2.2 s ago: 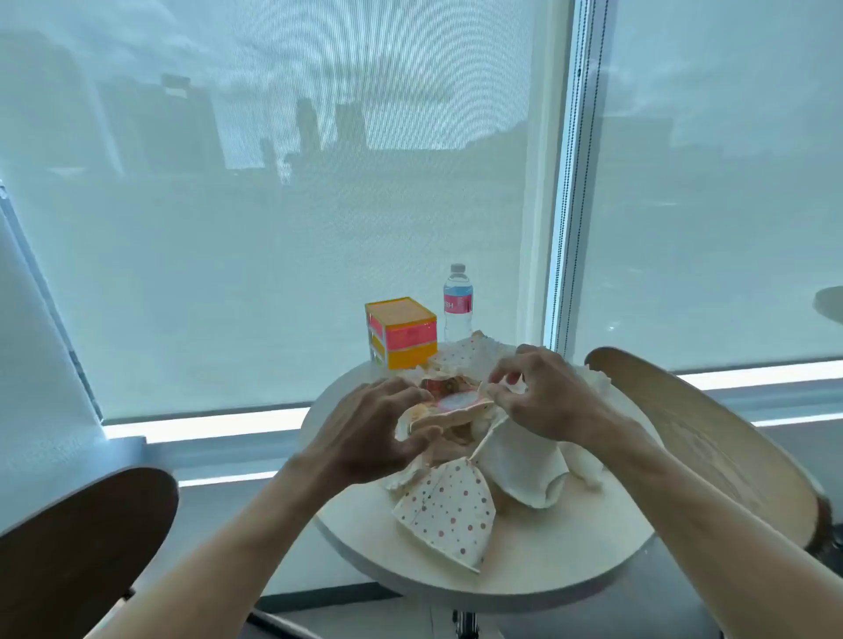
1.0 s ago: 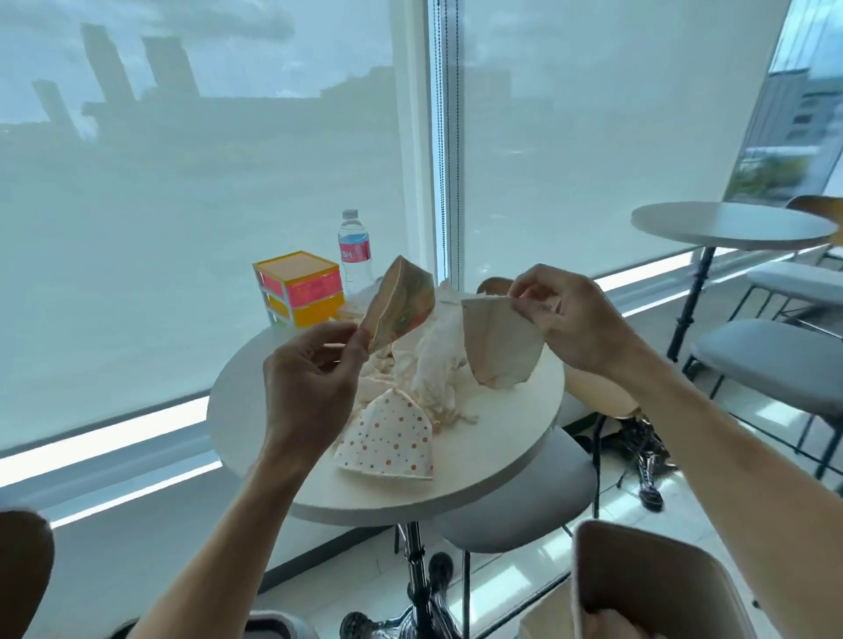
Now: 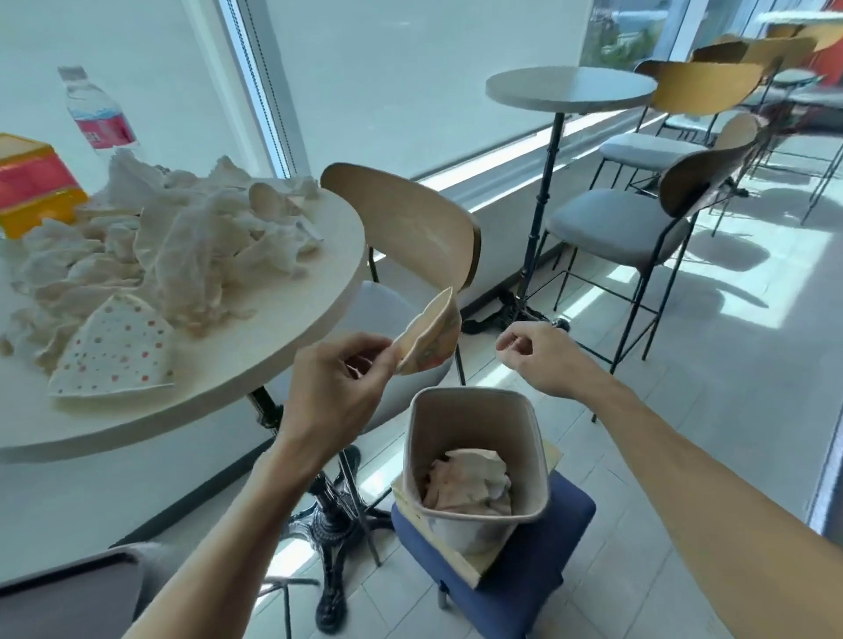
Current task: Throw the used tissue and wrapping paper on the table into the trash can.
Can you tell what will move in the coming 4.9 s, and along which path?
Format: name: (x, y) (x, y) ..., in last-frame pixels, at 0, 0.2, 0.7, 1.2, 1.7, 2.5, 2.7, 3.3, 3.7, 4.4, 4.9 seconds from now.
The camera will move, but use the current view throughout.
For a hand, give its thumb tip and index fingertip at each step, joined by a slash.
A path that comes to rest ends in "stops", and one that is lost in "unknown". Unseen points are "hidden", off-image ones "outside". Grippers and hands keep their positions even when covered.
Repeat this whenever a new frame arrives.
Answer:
brown printed wrapper: (429, 335) (441, 384) (449, 482) (449, 482) (449, 482) (449, 482) (449, 482) (449, 482) (449, 482) hidden hidden
polka-dot wrapper: (116, 349) (116, 349) (116, 349) (116, 349) (96, 313) (47, 279) (136, 265) (364, 305) (413, 384) (455, 489) (455, 489)
white tissue: hidden hidden hidden hidden (169, 208) (161, 146) (257, 141) (461, 368) (512, 444) hidden hidden
left hand: (396, 353)/(399, 338) (433, 386)/(439, 382) (400, 362)/(398, 355) (195, 333)/(138, 309) (97, 345)/(56, 292) outside (63, 241)/(50, 199) (362, 277)/(346, 253) (424, 360)/(413, 338) (338, 322)/(328, 302) (186, 285)/(168, 243)
right hand: (500, 351)/(496, 353) (503, 328)/(501, 330) (443, 310)/(438, 313) (290, 278)/(284, 281) (207, 255)/(152, 201) (207, 132)/(196, 125) (290, 133)/(277, 134) (459, 345)/(457, 357) (469, 368)/(453, 368) (351, 267)/(343, 270) (266, 259)/(249, 214)

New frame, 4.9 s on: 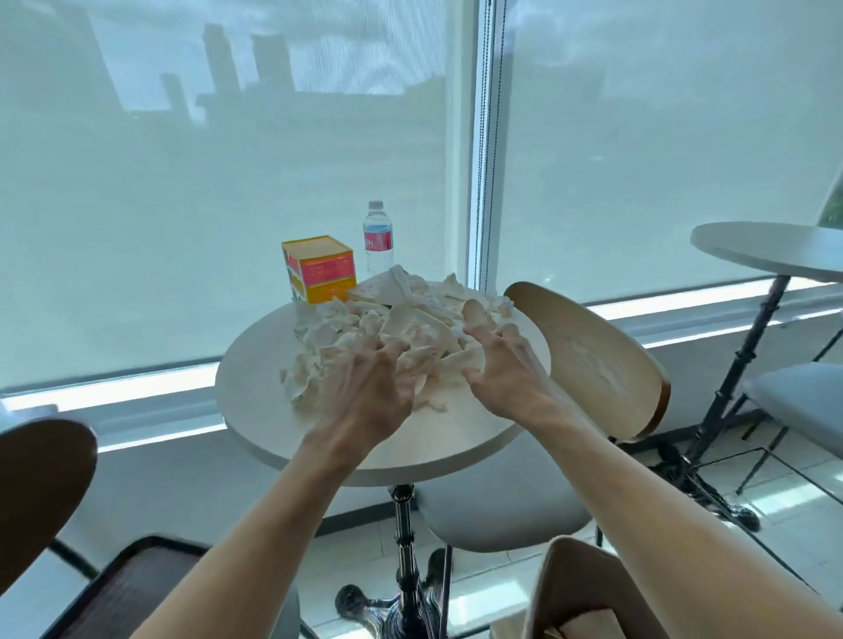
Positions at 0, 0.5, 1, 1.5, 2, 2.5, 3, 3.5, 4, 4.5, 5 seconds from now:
large stained tissue: (416, 358) (422, 357) (434, 351) (524, 402) (597, 509) (627, 626) (583, 635) stops
twisted white tissue: (460, 358) (466, 341) (520, 330) (601, 423) (622, 571) hidden hidden hidden hidden hidden hidden
folded white wrapper: (419, 324) (419, 324) (419, 324) (419, 324) (419, 324) (419, 324) (419, 324) (419, 324) (418, 332) (420, 308) (513, 337)
small tissue wad: hidden hidden hidden hidden hidden hidden hidden hidden (349, 351) (343, 346) (394, 326)
left hand: (410, 371)/(407, 335) (432, 343)/(428, 322) (440, 301)/(430, 291) (556, 364)/(541, 346) (638, 480)/(619, 456) (638, 574)/(627, 558) (609, 580)/(599, 552) (433, 394)/(432, 385) (330, 364)/(323, 351) (353, 347)/(351, 319) (408, 318)/(409, 298)
right hand: (468, 365)/(464, 325) (494, 323)/(481, 322) (562, 300)/(551, 299) (648, 405)/(650, 420) (649, 548)/(656, 564) (647, 574)/(633, 564) (618, 523)/(611, 516) (503, 386)/(491, 383) (410, 354)/(439, 317) (415, 322)/(440, 281) (519, 348)/(541, 312)

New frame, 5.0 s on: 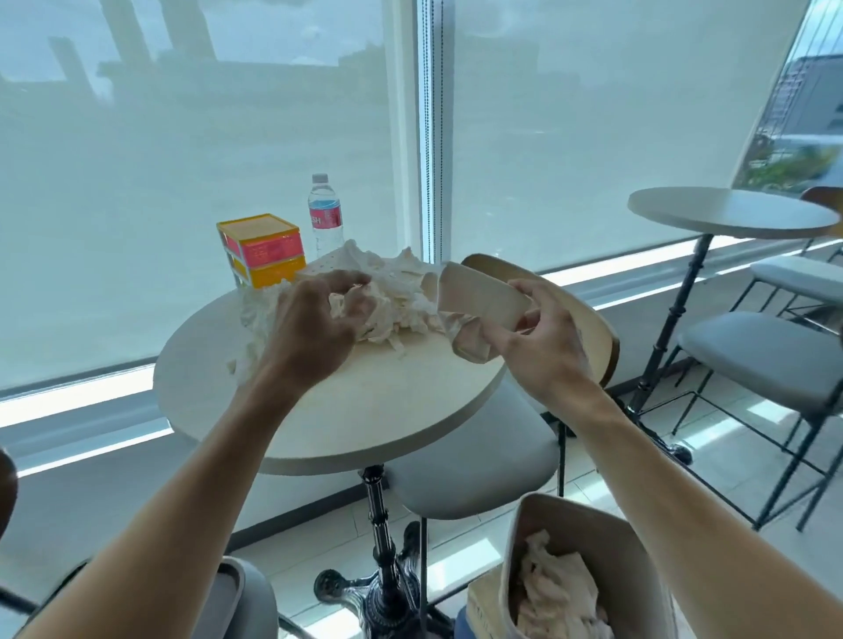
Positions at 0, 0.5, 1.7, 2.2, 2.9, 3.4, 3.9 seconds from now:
folded white wrapper: (479, 307) (580, 452) (586, 618) (586, 618) hidden hidden hidden
small tissue wad: (356, 304) (546, 398) (629, 634) (629, 634) hidden hidden hidden
crumpled tissue strip: (263, 372) (263, 372) (263, 372) (277, 367) (295, 360) (245, 344) (232, 328)
left hand: (370, 294)/(369, 274) (558, 396)/(558, 368) (574, 449)/(570, 422) (366, 373)/(363, 350) (283, 359)/(294, 347) (218, 279)/(213, 264) (207, 297)/(212, 290)
right hand: (487, 317)/(505, 279) (594, 462)/(603, 428) (565, 401)/(556, 390) (418, 332)/(413, 328) (312, 356)/(306, 350) (270, 382)/(252, 326) (213, 319)/(221, 300)

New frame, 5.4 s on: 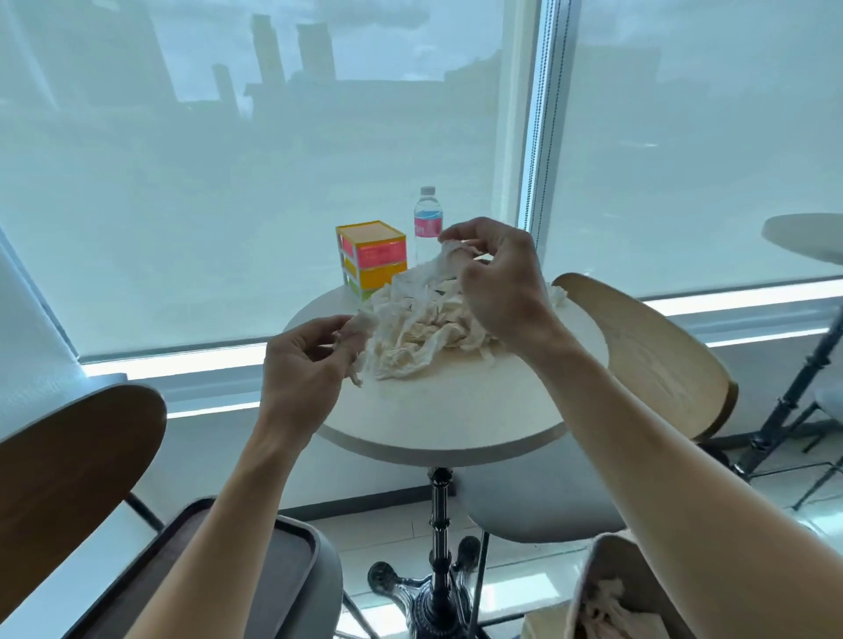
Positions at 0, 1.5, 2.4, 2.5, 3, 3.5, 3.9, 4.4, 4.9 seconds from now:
crumpled tissue strip: (357, 335) (723, 621) hidden hidden hidden hidden hidden hidden hidden
crumpled white tissue: (437, 270) outside hidden hidden hidden hidden hidden hidden hidden
thin white tissue: hidden hidden hidden (489, 285) (457, 299) (423, 281) (369, 270) (319, 290) (347, 298)
long stained tissue: hidden hidden hidden hidden hidden hidden hidden (382, 316) (418, 282)
left hand: (366, 329)/(367, 318) (708, 581)/(691, 569) (459, 346)/(456, 343) (422, 342)/(420, 339) (372, 334)/(370, 331) (405, 302)/(404, 278) (375, 267)/(381, 254) (334, 290)/(330, 276) (362, 299)/(358, 285)
right hand: (452, 243)/(436, 239) (756, 540)/(730, 517) (516, 353)/(503, 338) (471, 355)/(462, 329) (443, 347)/(437, 354) (440, 238)/(445, 232) (377, 270)/(368, 271) (395, 347)/(380, 323) (404, 251)/(409, 247)

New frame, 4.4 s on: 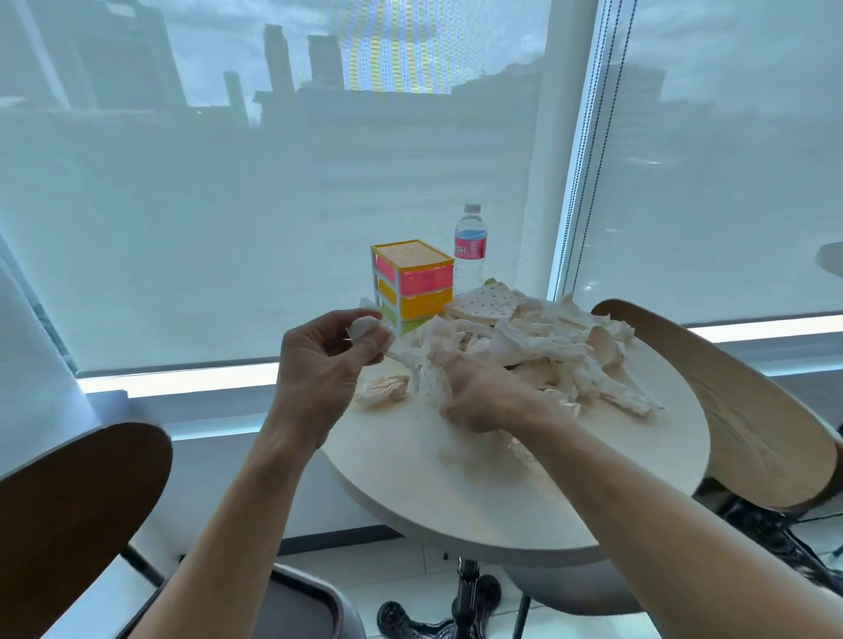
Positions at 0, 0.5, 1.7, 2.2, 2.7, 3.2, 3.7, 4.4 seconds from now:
thin white tissue: (373, 335) (413, 349) outside outside outside hidden hidden hidden
long stained tissue: (440, 362) (512, 336) outside outside outside hidden hidden hidden
pink-stained tissue: (563, 436) (563, 436) (563, 436) (563, 436) (563, 436) (577, 444) (514, 376) (475, 396)
left hand: (387, 332)/(384, 316) (425, 346)/(421, 329) outside outside outside (587, 457)/(591, 446) (516, 416)/(509, 365) (454, 392)/(459, 375)
right hand: (448, 395)/(427, 364) (475, 288)/(478, 282) outside outside/(835, 626) outside/(824, 532) (592, 469)/(578, 404) (521, 380)/(533, 371) (511, 434)/(509, 413)

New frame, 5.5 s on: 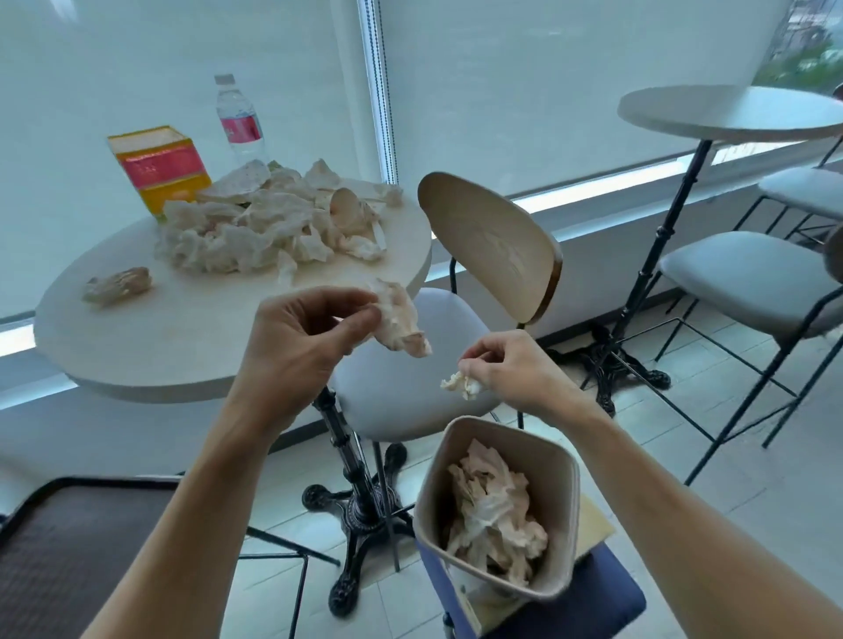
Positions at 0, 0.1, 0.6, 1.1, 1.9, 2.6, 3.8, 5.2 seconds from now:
pink-stained tissue: (399, 320) (432, 339) (506, 448) (503, 504) hidden hidden hidden hidden
small tissue scrap: (462, 383) (488, 421) hidden hidden hidden hidden hidden hidden
brown-stained tissue wad: (117, 285) (117, 285) (117, 285) (117, 285) (118, 283) (119, 281) (149, 260) (522, 513)
crumpled white tissue: hidden hidden hidden hidden (256, 218) (174, 229) (135, 156) (556, 563)
left hand: (379, 314)/(377, 299) (406, 333)/(406, 319) (477, 433)/(479, 422) (440, 398)/(442, 386) (143, 264)/(140, 251) (127, 268)/(126, 269) (160, 256)/(168, 251) (522, 483)/(521, 450)
right hand: (459, 360)/(456, 368) (480, 400)/(477, 405) (511, 424)/(508, 427) (470, 369)/(463, 370) (286, 241)/(279, 218) (166, 232)/(169, 207) (152, 140)/(191, 160) (532, 396)/(536, 397)

